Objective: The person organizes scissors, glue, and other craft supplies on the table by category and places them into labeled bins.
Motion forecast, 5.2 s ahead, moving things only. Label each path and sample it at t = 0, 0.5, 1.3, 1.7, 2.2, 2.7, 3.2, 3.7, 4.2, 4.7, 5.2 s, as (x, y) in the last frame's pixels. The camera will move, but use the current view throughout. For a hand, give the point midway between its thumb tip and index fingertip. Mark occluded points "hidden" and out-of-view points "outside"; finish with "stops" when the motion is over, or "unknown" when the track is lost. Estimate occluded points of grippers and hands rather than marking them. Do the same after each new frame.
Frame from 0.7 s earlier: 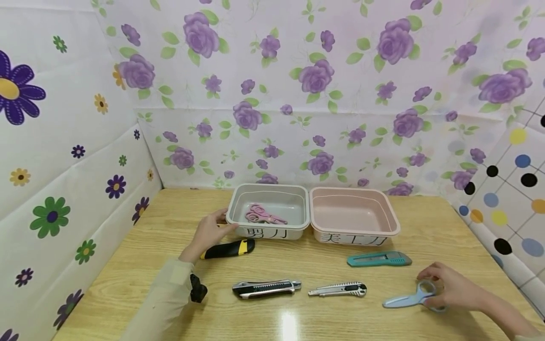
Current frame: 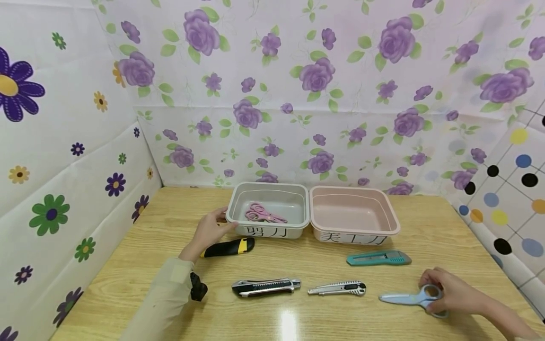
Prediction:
light blue scissors: (416, 299) (417, 299) (410, 285) (400, 260) (371, 235) (335, 215) (308, 205) (290, 201) (284, 205) (280, 208) (277, 211)
right hand: (414, 293) (419, 289) (415, 269) (404, 247) (375, 220) (339, 202) (313, 194) (296, 191) (290, 194) (285, 198) (283, 200)

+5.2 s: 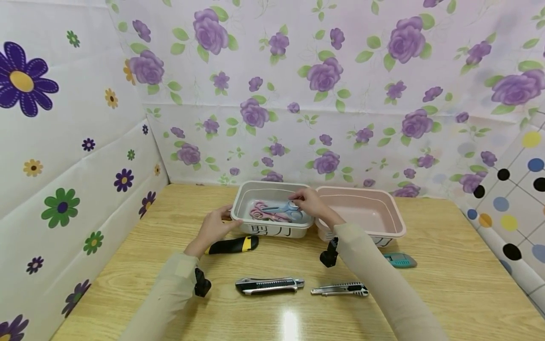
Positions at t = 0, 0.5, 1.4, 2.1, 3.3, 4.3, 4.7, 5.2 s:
slim silver utility knife: (341, 290) (341, 290) (341, 290) (341, 290) (341, 290) (343, 289) (345, 287) (352, 261)
right hand: (288, 200) (288, 195) (302, 193) (326, 215) (348, 277) (353, 289) (355, 285) (359, 260)

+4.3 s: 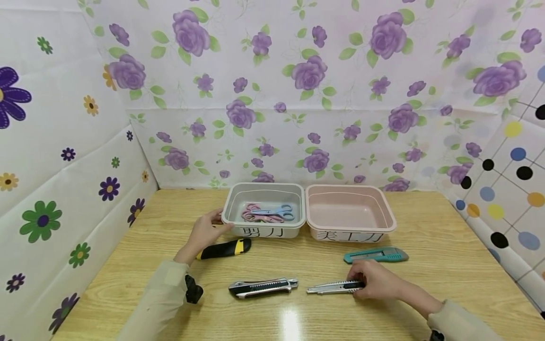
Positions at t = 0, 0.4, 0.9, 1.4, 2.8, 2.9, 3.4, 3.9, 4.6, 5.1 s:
slim silver utility knife: (336, 287) (338, 285) (343, 258) (348, 222) (346, 213) (346, 214) (344, 221) stops
right hand: (345, 286) (347, 282) (350, 257) (355, 223) (351, 213) (351, 214) (349, 217) (349, 219) (360, 211) (380, 216)

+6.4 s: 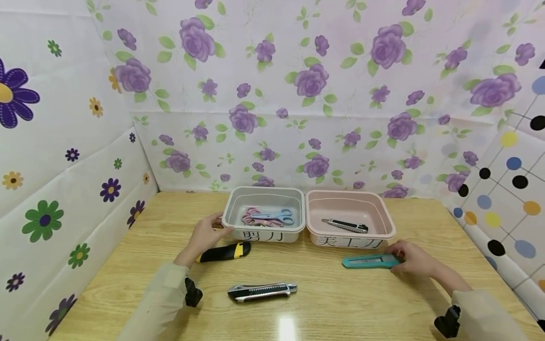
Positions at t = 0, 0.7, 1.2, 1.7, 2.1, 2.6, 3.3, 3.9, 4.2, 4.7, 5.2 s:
teal utility knife: (374, 262) (369, 263) (362, 262) (356, 258) (352, 245) (351, 230) (350, 218) (347, 219) (345, 221) stops
right hand: (380, 260) (379, 266) (373, 265) (368, 259) (364, 246) (363, 232) (360, 220) (356, 220) stops

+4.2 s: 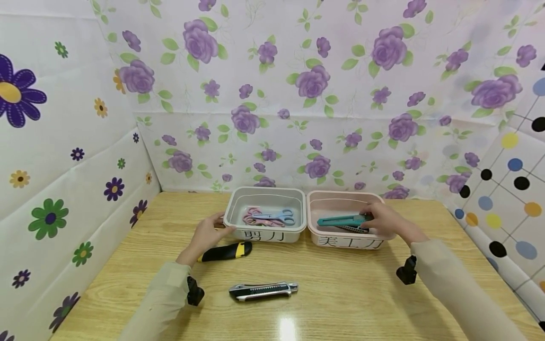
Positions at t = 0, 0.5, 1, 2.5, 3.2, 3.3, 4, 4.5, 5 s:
right hand: (355, 223) (353, 224) (353, 222) (337, 217) (297, 244) (294, 247) (275, 272) (267, 283) (264, 291)

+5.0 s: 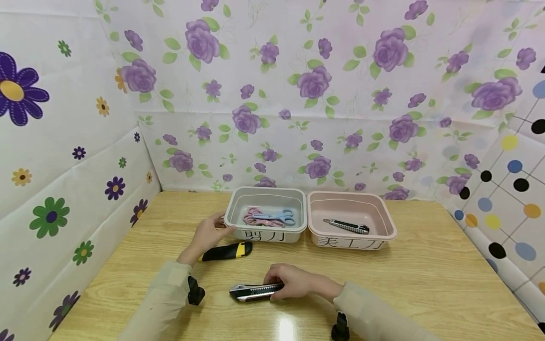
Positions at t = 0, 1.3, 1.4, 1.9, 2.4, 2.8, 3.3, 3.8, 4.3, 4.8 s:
large black and silver utility knife: (263, 291) (296, 263) (299, 256) (318, 230) (335, 212) (349, 199) (357, 199) (357, 205) (348, 213) (346, 217)
right hand: (264, 291) (298, 261) (302, 255) (321, 230) (337, 213) (352, 202) (360, 201) (359, 206) (350, 213) (347, 217)

